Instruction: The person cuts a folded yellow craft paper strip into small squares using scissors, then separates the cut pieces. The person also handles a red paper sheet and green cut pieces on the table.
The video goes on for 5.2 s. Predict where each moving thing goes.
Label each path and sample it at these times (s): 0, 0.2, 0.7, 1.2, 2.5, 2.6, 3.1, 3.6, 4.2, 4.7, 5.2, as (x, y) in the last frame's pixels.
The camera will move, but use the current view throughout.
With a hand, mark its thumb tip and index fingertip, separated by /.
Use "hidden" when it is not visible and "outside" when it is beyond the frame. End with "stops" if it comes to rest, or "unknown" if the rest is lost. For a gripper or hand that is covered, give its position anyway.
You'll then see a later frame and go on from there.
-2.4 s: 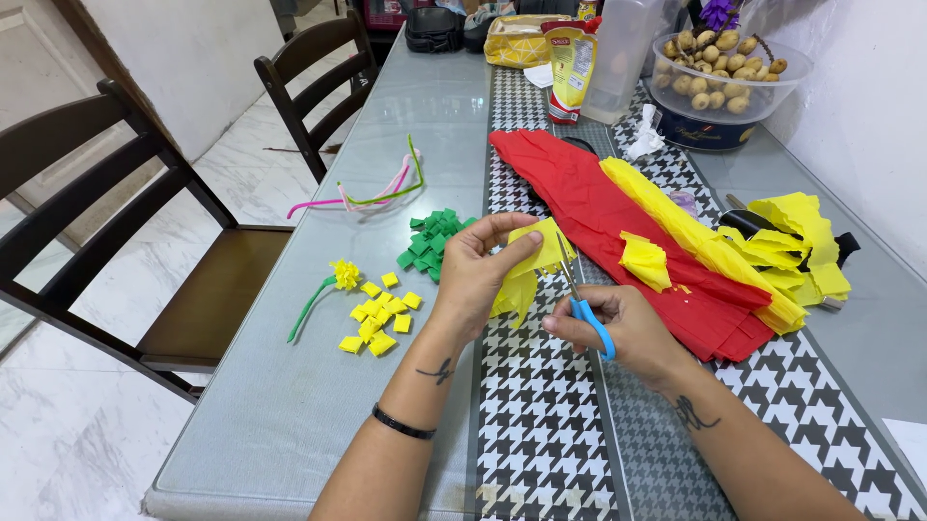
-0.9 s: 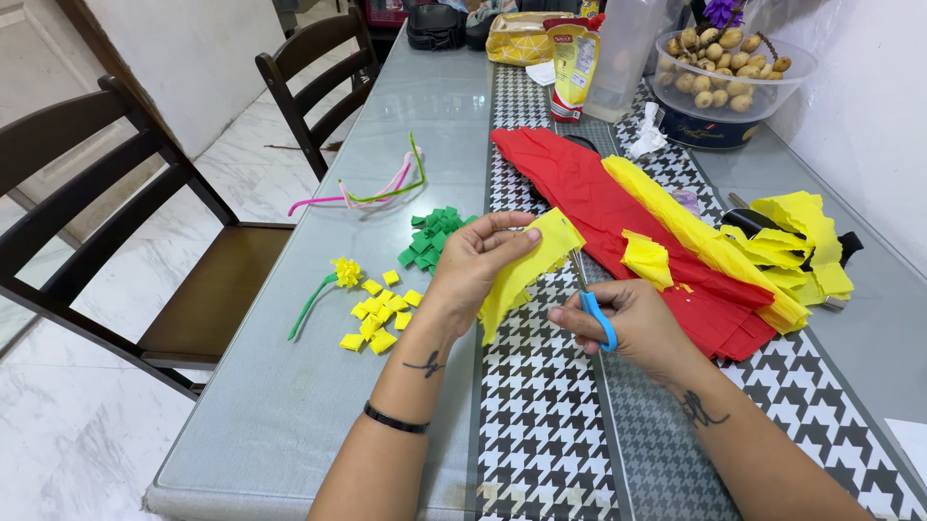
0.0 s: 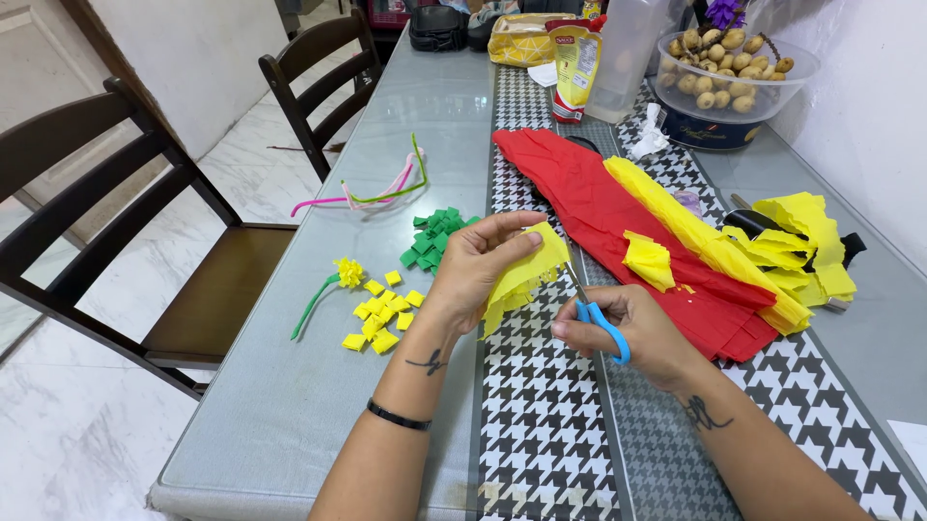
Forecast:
right hand: (557, 330)/(559, 331) (554, 328)/(561, 334) (557, 329)/(558, 332) (553, 327)/(556, 332) (556, 325)/(563, 331) (559, 321)/(564, 328) (565, 317)/(558, 323) (566, 312)/(555, 323) (557, 316)/(554, 321) stops

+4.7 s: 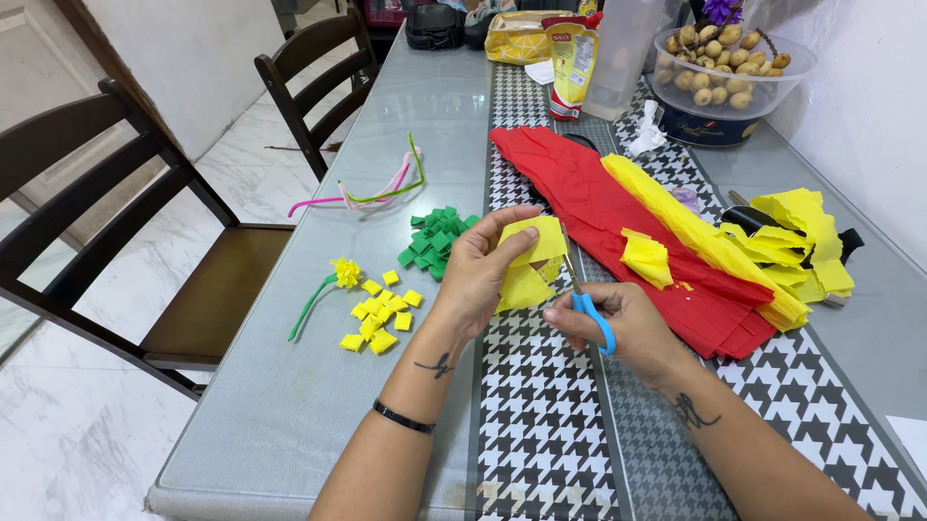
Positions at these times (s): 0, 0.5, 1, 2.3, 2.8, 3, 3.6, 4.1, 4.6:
left hand: (532, 231)/(540, 212) (532, 230)/(531, 218) (535, 231)/(532, 222) (525, 225)/(525, 217) (531, 232)/(528, 224) (531, 232)/(528, 224) (535, 234)/(528, 227) (531, 231)/(537, 214) (535, 232)/(539, 216)

